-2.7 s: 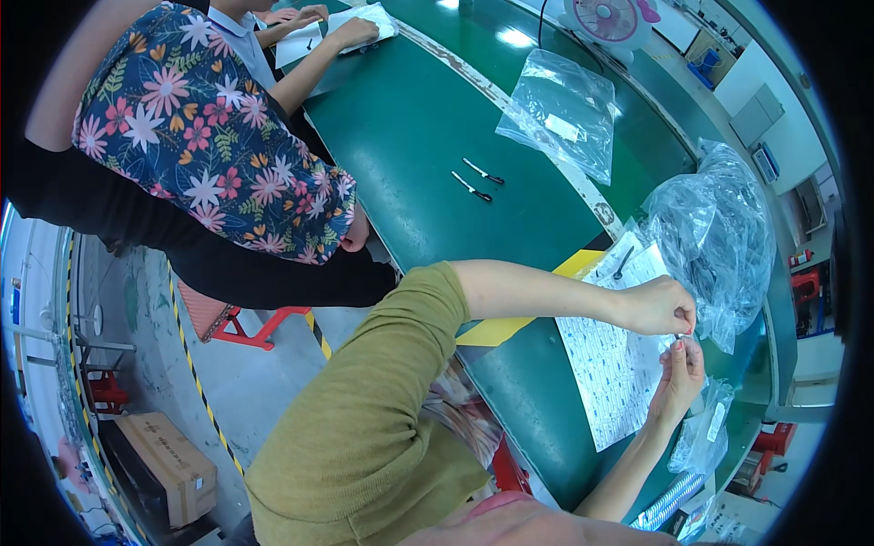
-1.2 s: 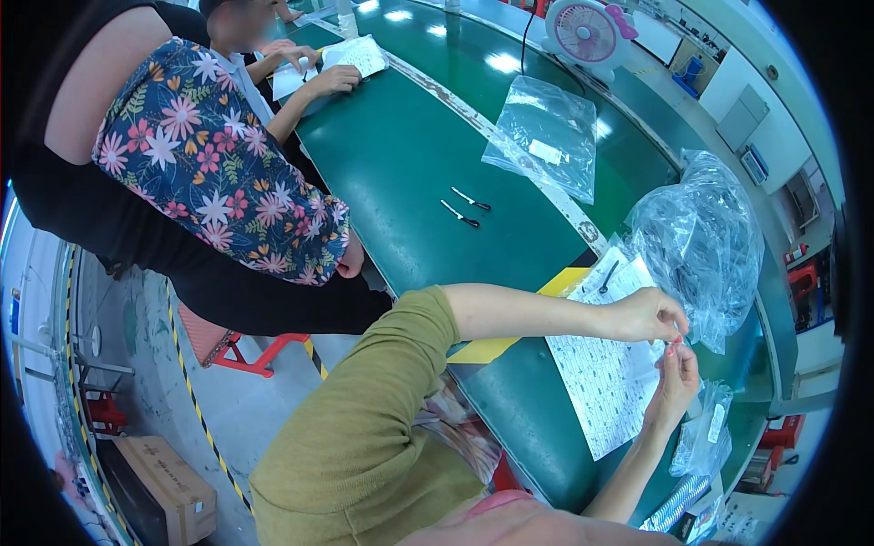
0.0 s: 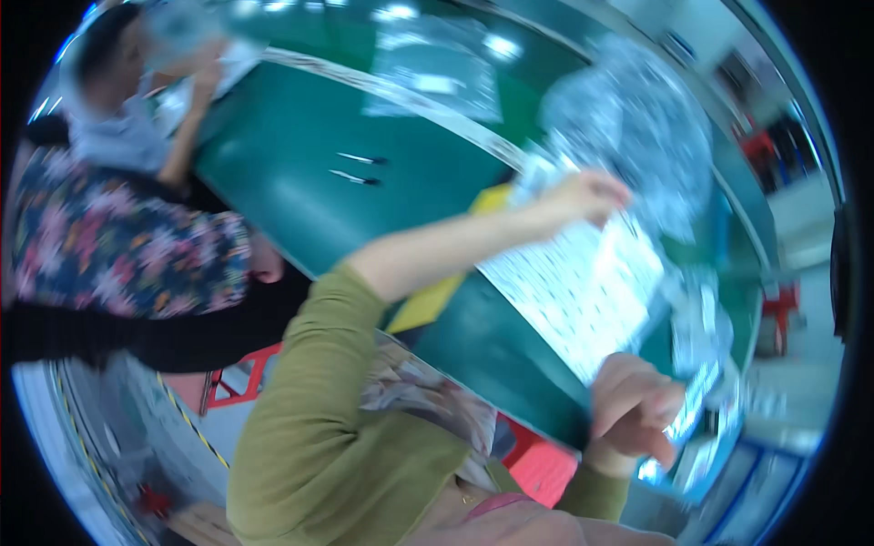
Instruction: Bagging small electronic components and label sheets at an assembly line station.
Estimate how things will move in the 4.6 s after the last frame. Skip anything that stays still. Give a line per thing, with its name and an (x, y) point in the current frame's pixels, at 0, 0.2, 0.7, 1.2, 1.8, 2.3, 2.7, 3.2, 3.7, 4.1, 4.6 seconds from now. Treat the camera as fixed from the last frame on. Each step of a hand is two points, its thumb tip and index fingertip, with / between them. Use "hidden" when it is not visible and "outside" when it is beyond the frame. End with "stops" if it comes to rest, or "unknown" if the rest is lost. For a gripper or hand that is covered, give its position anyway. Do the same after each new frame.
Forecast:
small clear plastic bag: (621, 246) (600, 217) (619, 250) (549, 320) (527, 326) (528, 334) (546, 318) (552, 308) (562, 273) (559, 295) (567, 288)
thin black plastic part: hidden (621, 166) (628, 219) (560, 290) (555, 299) (546, 313) (560, 318) (570, 297) (562, 262) (565, 293) (566, 278)
left hand: (621, 212)/(629, 204) (614, 169)/(622, 165) (614, 204)/(619, 202) (564, 302)/(570, 289) (556, 303)/(558, 294) (546, 317)/(551, 312) (551, 304)/(557, 304) (560, 280)/(565, 281) (555, 260)/(565, 250) (562, 280)/(568, 279) (560, 268)/(564, 259)
right hand: (670, 459)/(658, 398) (655, 539)/(615, 533) (637, 537)/(624, 510) (558, 320)/(568, 300) (550, 324)/(556, 316) (549, 330)/(554, 326) (552, 326)/(566, 307) (572, 319)/(578, 303) (590, 316)/(601, 300) (589, 315)/(612, 292) (591, 313)/(618, 287)

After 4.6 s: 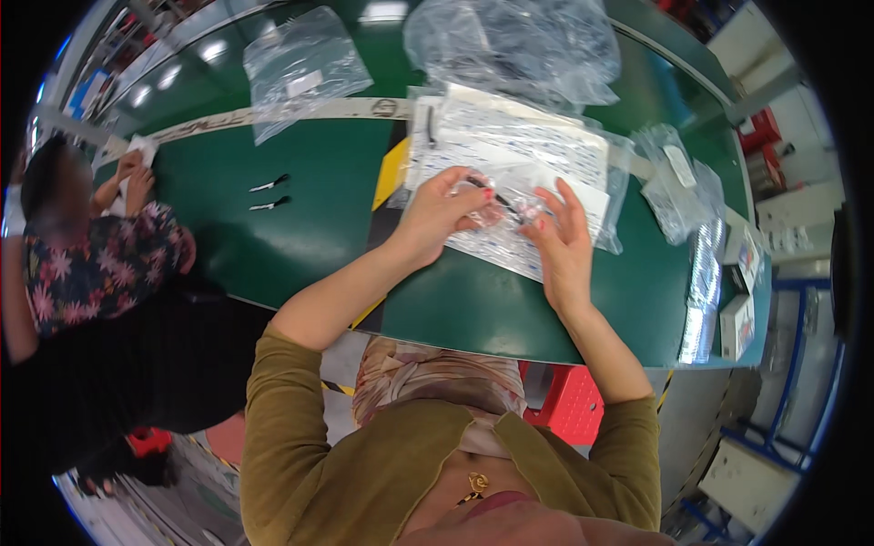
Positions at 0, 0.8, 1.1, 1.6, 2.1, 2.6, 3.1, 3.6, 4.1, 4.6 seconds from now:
small clear plastic bag: (503, 207) (526, 214) (523, 215) (514, 221) (496, 240) (459, 258) (471, 247) (483, 245) (484, 239) (489, 245)
thin black plastic part: (497, 198) (536, 217) (526, 208) (509, 227) (470, 233) (436, 259) (451, 255) (470, 251) (488, 237) (486, 229)
left hand: (483, 191)/(486, 180) (508, 210)/(510, 188) (512, 212)/(517, 202) (498, 212)/(503, 207) (478, 227)/(490, 205) (446, 237)/(456, 223) (451, 229)/(462, 215) (456, 239)/(477, 218) (471, 228)/(481, 208) (480, 224)/(479, 212)
right hand: (539, 221)/(560, 182) (558, 216)/(560, 201) (550, 221)/(557, 202) (571, 199)/(579, 172) (533, 229)/(538, 218) (503, 267)/(514, 254) (515, 257)/(526, 245) (517, 247)/(499, 241) (510, 253)/(494, 240) (508, 248)/(495, 240)

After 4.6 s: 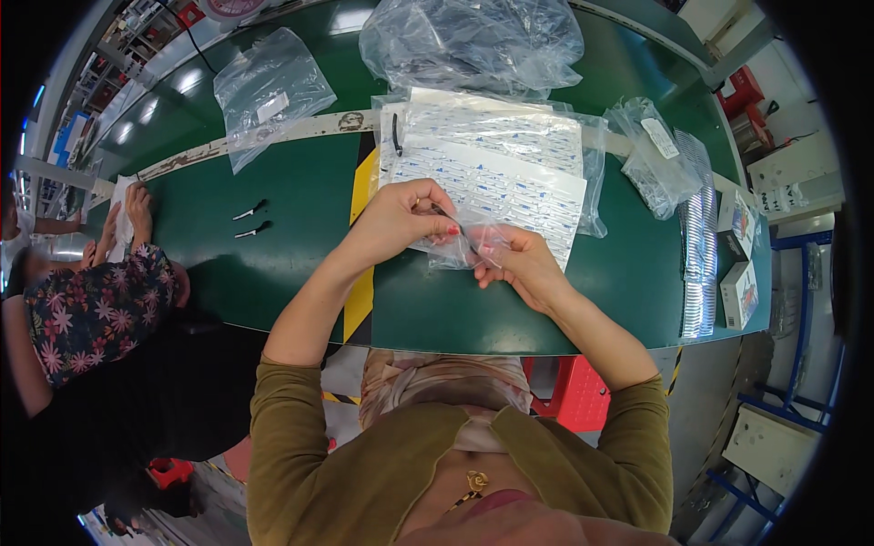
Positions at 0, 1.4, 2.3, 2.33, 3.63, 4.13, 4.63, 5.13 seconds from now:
small clear plastic bag: (464, 246) (470, 236) (486, 173) (489, 175) (582, 80) stops
thin black plastic part: (459, 229) (484, 211) (569, 154) (581, 153) (636, 74) (633, 66) (629, 58) (546, 115)
left hand: (452, 226)/(450, 214) (456, 217)/(463, 214) (454, 183)/(453, 157) (464, 187)/(464, 159) (587, 110)/(585, 93) (592, 123)/(601, 112) (366, 104)/(349, 113) (375, 115)/(361, 122)
right hand: (483, 246)/(471, 239) (497, 234)/(489, 228) (562, 183)/(554, 166) (569, 178)/(558, 163) (608, 80)/(622, 88) (588, 75)/(594, 74) (613, 62)/(615, 57) (534, 136)/(529, 121)

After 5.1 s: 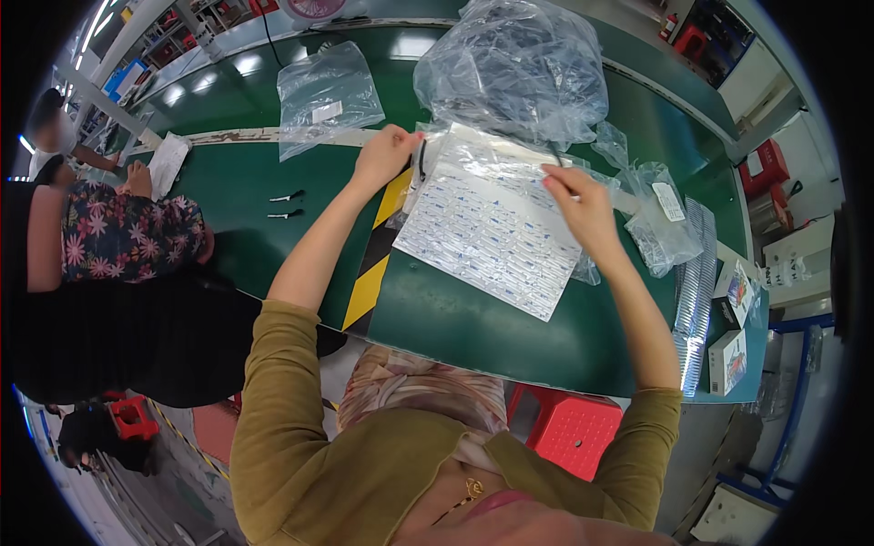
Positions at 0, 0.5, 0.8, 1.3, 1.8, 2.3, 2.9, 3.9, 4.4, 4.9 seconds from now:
thin black plastic part: (561, 165) (504, 157) (536, 168) (547, 243) (526, 210) (525, 218) (531, 221) (528, 227) (533, 225) (526, 221)
small clear bag with a black part inside: (422, 158) (429, 155) (459, 157) (449, 295) (485, 271) (475, 267) (495, 271) (499, 274) (499, 277) (485, 262)
white label sheet with blue print: (489, 246) (489, 246) (489, 246) (507, 223) (508, 180) stops
left hand: (417, 141)/(404, 144) (433, 170)/(417, 167) (433, 151)/(436, 142) (448, 272)/(457, 269) (472, 251)/(484, 233) (473, 238)/(481, 239) (484, 251)/(483, 258) (491, 260)/(494, 257) (493, 255)/(494, 257) (479, 248)/(488, 250)
right hand: (548, 182)/(546, 169) (495, 182)/(495, 164) (517, 193)/(520, 174) (524, 288)/(542, 243) (507, 249)/(512, 223) (510, 252)/(513, 231) (527, 245)/(524, 241) (524, 250)/(521, 243) (524, 251)/(523, 244) (520, 245)/(515, 238)

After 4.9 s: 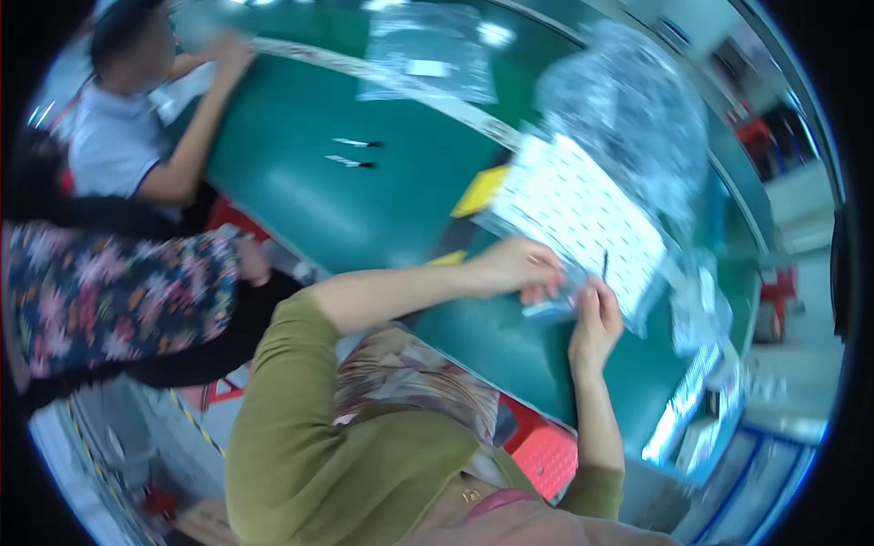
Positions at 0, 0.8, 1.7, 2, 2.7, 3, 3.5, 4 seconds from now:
thin black plastic part: (605, 269) (626, 269) (655, 249) (621, 252) (618, 264) (611, 269) stops
small clear bag with a black part inside: (557, 293) (562, 300) (600, 278) (567, 287) (560, 301) (548, 307) (542, 312) (560, 295)
left hand: (554, 277)/(559, 281) (552, 262)/(557, 259) (564, 300)/(582, 238) (565, 272)/(574, 267) (571, 275)/(574, 275) (561, 285)/(563, 288) (551, 287)/(557, 284) (551, 274)/(552, 267)
right hand: (591, 290)/(587, 280) (609, 287)/(606, 275) (633, 272)/(630, 266) (600, 278)/(600, 270) (596, 288)/(598, 282) (590, 287)/(592, 282) (587, 287)/(589, 285) (584, 290)/(585, 284)

